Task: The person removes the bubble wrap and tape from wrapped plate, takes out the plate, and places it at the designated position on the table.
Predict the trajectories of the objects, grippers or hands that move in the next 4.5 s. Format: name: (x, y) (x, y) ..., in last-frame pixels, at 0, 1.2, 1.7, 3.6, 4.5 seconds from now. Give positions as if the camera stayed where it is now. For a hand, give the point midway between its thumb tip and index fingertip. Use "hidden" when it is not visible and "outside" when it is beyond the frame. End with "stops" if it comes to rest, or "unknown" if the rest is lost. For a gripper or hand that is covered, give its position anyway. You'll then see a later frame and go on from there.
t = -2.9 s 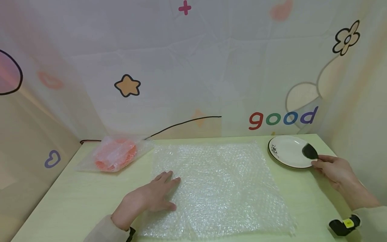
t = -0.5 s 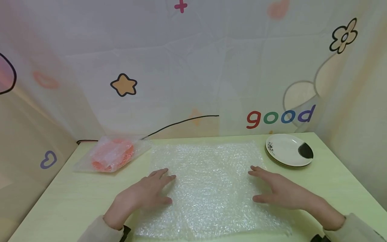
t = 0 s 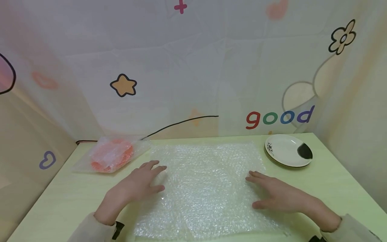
orange plate: (112, 155) (112, 155) (112, 155) (116, 167) (120, 173)
folded bubble wrap: (112, 155) (112, 155) (112, 155) (116, 167) (120, 174)
left hand: (169, 173) (141, 157) (140, 159) (130, 165) (135, 165)

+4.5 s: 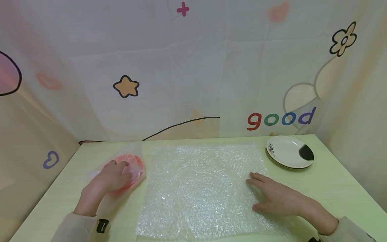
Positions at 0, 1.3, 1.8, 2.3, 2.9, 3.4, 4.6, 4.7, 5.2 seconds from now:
orange plate: (122, 173) hidden (122, 176) (123, 175) (124, 174) (125, 172) (130, 164) (132, 166) (142, 172)
folded bubble wrap: (122, 174) hidden (121, 178) (122, 178) (123, 177) (123, 176) (129, 168) (130, 170) (140, 175)

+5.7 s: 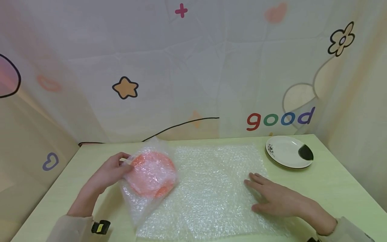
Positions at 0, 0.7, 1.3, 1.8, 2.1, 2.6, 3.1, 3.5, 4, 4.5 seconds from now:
orange plate: (151, 175) (161, 176) (168, 179) (174, 179) (179, 180) (186, 181) (194, 182) (199, 181) (204, 180) (204, 180)
folded bubble wrap: (149, 179) (159, 181) (165, 184) (172, 184) (177, 185) (185, 186) (193, 186) (199, 186) (204, 185) (204, 186)
left hand: (140, 160) (149, 162) (152, 168) (158, 173) (160, 175) (167, 175) (174, 175) (180, 175) (185, 174) (184, 174)

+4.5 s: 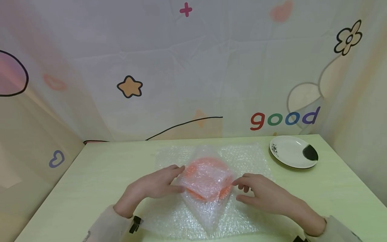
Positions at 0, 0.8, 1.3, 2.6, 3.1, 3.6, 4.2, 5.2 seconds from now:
left hand: (187, 173) (198, 185) (209, 184) (209, 186) (208, 182) (207, 184) unknown

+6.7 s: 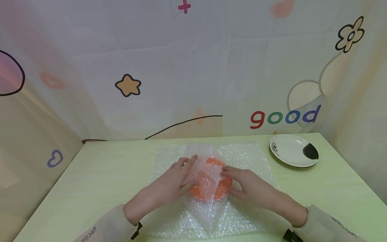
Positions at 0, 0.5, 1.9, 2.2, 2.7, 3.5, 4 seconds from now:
folded bubble wrap: (206, 184) (204, 183) (201, 181) (201, 182) (200, 182) stops
left hand: (199, 165) (192, 156) (169, 145) (182, 152) (188, 165) (180, 174) (177, 177)

